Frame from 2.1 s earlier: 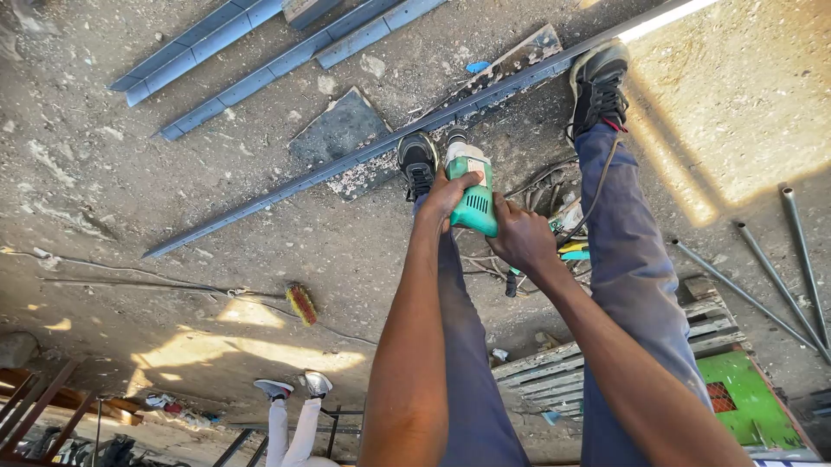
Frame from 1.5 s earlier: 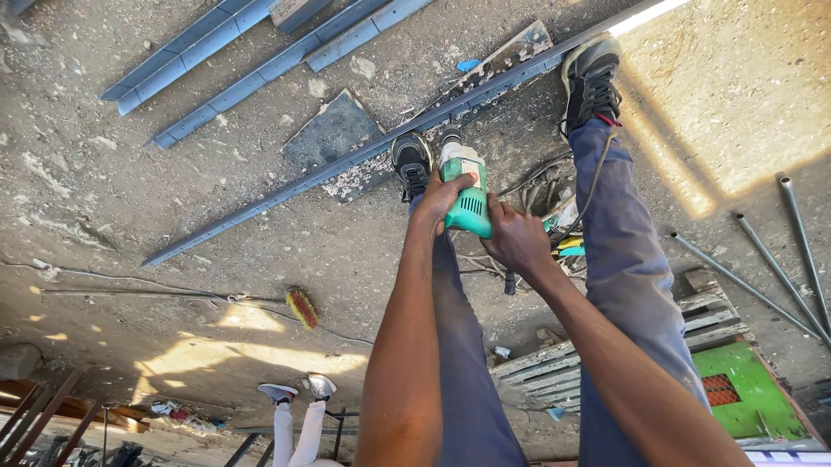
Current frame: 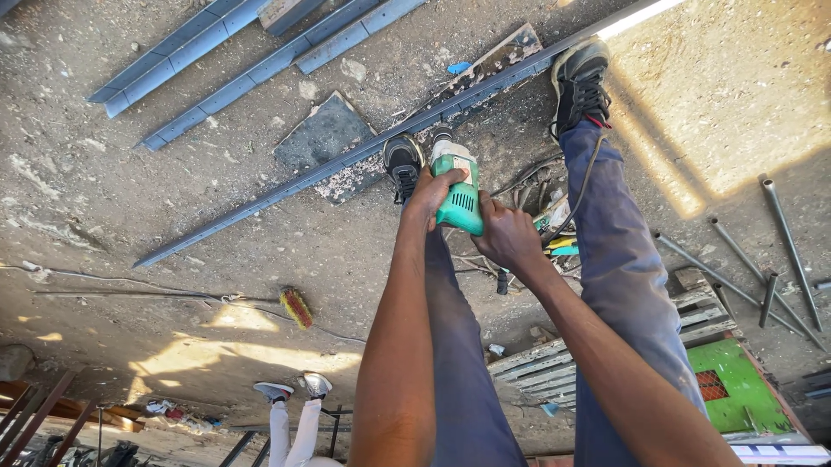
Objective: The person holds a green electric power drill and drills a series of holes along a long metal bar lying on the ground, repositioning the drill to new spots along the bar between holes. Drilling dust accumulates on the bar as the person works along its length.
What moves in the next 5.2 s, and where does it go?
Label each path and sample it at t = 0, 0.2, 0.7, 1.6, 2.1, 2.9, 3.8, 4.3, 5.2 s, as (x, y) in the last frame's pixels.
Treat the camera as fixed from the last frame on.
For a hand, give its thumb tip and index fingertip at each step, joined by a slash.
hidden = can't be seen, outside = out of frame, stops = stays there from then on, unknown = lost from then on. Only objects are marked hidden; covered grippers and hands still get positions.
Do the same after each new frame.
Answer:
left hand: (475, 175)/(451, 170) (473, 172)/(449, 169) (443, 176)/(434, 158) (455, 184)/(462, 180) (455, 171)/(427, 155) (464, 178)/(427, 173) (439, 186)/(450, 179) stops
right hand: (473, 232)/(483, 194) (473, 231)/(482, 193) (473, 230)/(482, 191) (484, 217)/(478, 191) (481, 219)/(471, 191) (484, 223)/(475, 191) (485, 215)/(476, 192) (483, 217)/(475, 196) (481, 224)/(474, 200)

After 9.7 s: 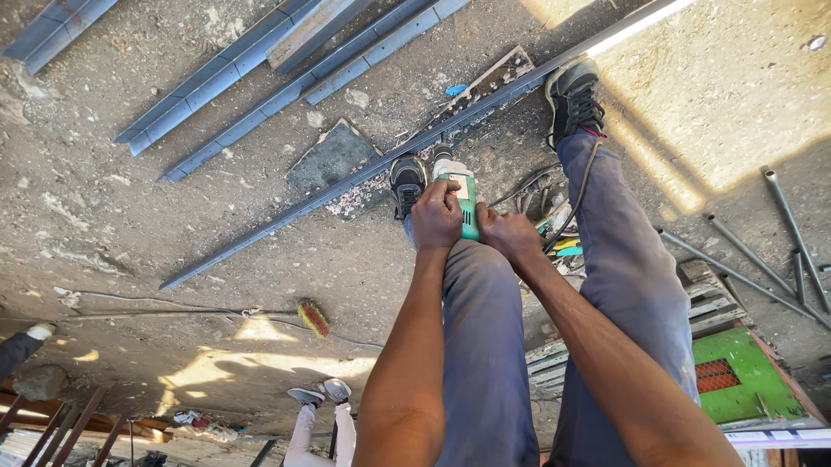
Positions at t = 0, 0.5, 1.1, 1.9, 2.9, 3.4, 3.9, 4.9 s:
green electric power drill: (457, 197) (459, 198) (456, 229) (476, 251) (419, 238) (419, 229) stops
left hand: (447, 195)/(457, 190) (444, 197)/(455, 190) (437, 226)/(444, 221) (441, 315)/(445, 300) (413, 215)/(417, 214) (410, 209)/(414, 208) (414, 205)/(417, 201) (412, 205)/(414, 201)
right hand: (492, 229)/(486, 219) (494, 224)/(487, 216) (484, 271)/(484, 241) (484, 293)/(499, 256) (432, 280)/(445, 245) (437, 266)/(443, 236) stops

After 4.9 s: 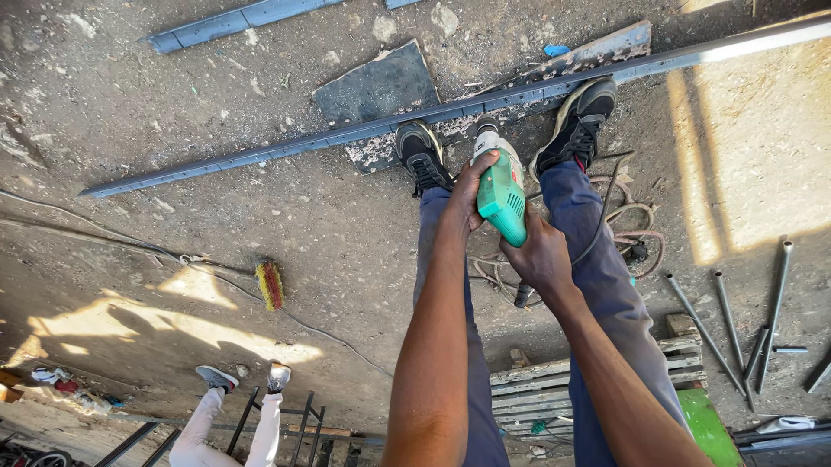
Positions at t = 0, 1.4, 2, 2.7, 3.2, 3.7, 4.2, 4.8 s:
green electric power drill: (500, 188) (498, 186) (508, 176) (508, 173) (503, 173) (497, 173) (495, 170) (499, 164)
left hand: (503, 154)/(493, 156) (488, 181)/(473, 167) (505, 184)/(516, 177) (507, 183)/(517, 178) (504, 179)/(513, 175) (493, 174)/(501, 172) stops
right hand: (504, 236)/(522, 203) (510, 242)/(522, 201) (542, 219)/(536, 184) (542, 213)/(539, 179) (537, 213)/(533, 193) (525, 209)/(526, 198) (522, 209)/(524, 201) (530, 204)/(527, 189)

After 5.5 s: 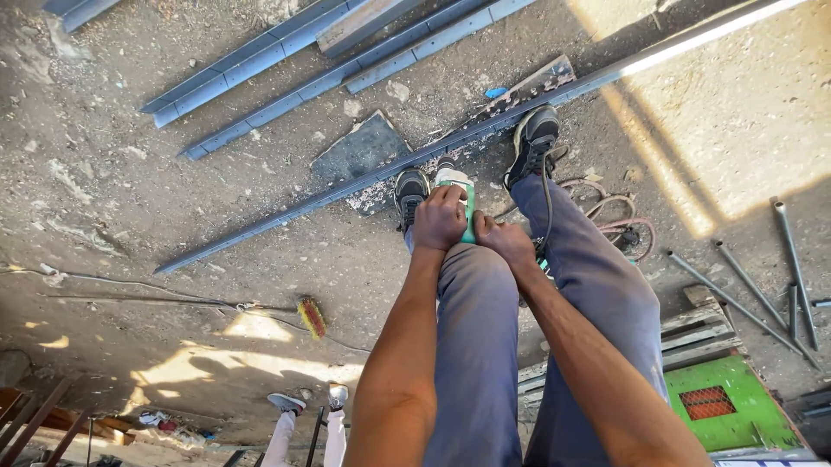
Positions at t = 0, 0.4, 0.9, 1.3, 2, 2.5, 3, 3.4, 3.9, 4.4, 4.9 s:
green electric power drill: (456, 202) (461, 199) (462, 201) (459, 207) (459, 205) (459, 204) (458, 204) (461, 208) (461, 215) (500, 283) (583, 271)
left hand: (456, 203)/(463, 200) (459, 200)/(467, 196) (462, 203)/(468, 203) (452, 214)/(460, 215) (453, 213)/(461, 215) (453, 210)/(463, 211) (450, 210)/(459, 212) (452, 211)/(461, 213) (450, 215)/(454, 212) (501, 292)/(479, 272) (509, 347)/(513, 331)
right hand: (489, 229)/(484, 225) (491, 231)/(488, 223) (491, 234)/(488, 226) (487, 235)/(482, 219) (491, 231)/(484, 225) (490, 230)/(485, 222) (488, 229)/(483, 219) (494, 230)/(487, 223) (492, 233)/(485, 225) (518, 327)/(525, 283) (569, 302)/(578, 298)

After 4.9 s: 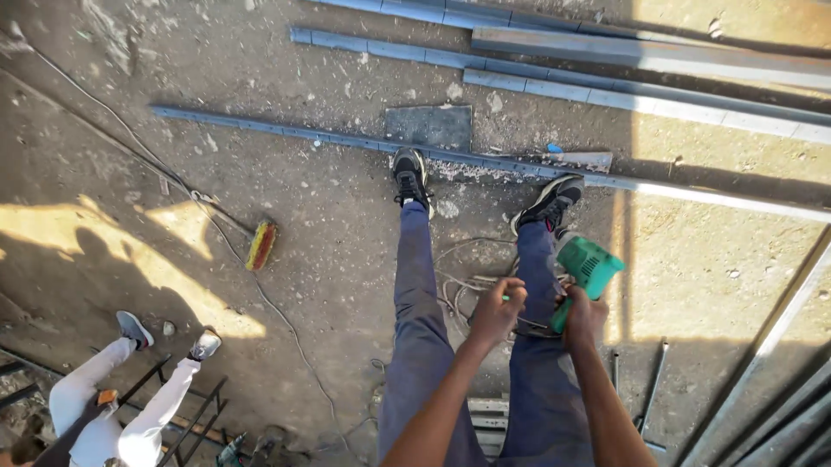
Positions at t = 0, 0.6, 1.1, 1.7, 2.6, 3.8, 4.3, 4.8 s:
green electric power drill: (587, 269) (479, 222) (475, 203) (470, 195) (468, 192) (466, 187) (465, 193) (474, 188)
left hand: (523, 288)/(523, 284) (435, 225)/(436, 228) (476, 177)/(465, 188) (473, 173)/(463, 180) (471, 171)/(463, 178) (446, 169)/(449, 172) (439, 187)/(450, 183) (447, 182)/(459, 178)
right hand: (567, 286)/(570, 289) (477, 257)/(491, 240) (470, 233)/(491, 215) (464, 226)/(483, 211) (464, 220)/(483, 206) (456, 219)/(479, 201) (459, 239)/(477, 209) (470, 230)/(486, 204)

